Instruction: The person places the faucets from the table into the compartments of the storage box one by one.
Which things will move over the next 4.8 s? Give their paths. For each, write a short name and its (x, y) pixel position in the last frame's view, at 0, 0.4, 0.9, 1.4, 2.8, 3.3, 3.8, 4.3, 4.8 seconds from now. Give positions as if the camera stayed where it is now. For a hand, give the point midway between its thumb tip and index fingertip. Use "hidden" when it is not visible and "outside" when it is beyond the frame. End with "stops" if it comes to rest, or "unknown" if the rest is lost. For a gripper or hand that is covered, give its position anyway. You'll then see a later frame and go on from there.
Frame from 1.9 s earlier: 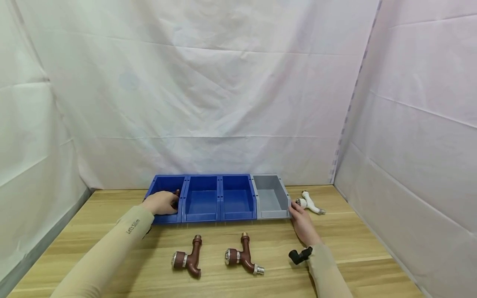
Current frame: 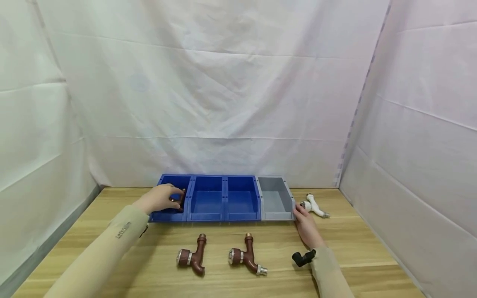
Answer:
left hand: (180, 202) (182, 208) (200, 244) (202, 260) (208, 262) (207, 262) (203, 270) stops

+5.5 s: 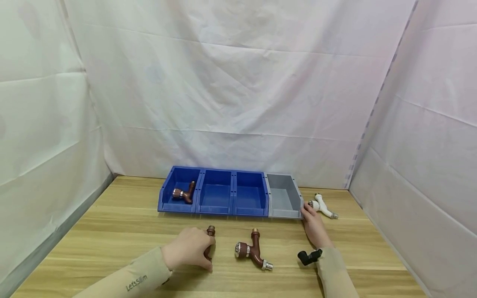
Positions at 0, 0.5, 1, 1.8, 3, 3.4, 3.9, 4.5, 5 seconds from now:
brown faucet with chrome knob: (207, 248) (207, 248) (207, 246) (209, 248) (209, 245) (209, 245) (209, 243) (210, 240) (209, 238)
left hand: (208, 265) (210, 263) (211, 261) (210, 264) (215, 258) (215, 258) (214, 255) (215, 251) (214, 250)

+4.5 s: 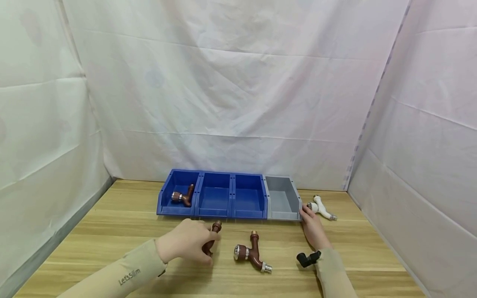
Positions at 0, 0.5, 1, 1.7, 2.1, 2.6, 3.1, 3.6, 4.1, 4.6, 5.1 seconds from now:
brown faucet with chrome knob: (209, 243) (208, 240) (209, 237) (209, 232) (209, 230) (210, 225) (211, 220) (211, 216) (212, 214) (212, 212) (214, 209)
left hand: (214, 253) (213, 252) (214, 251) (211, 246) (213, 241) (216, 237) (217, 231) (218, 227) (218, 224) (219, 222) (221, 222)

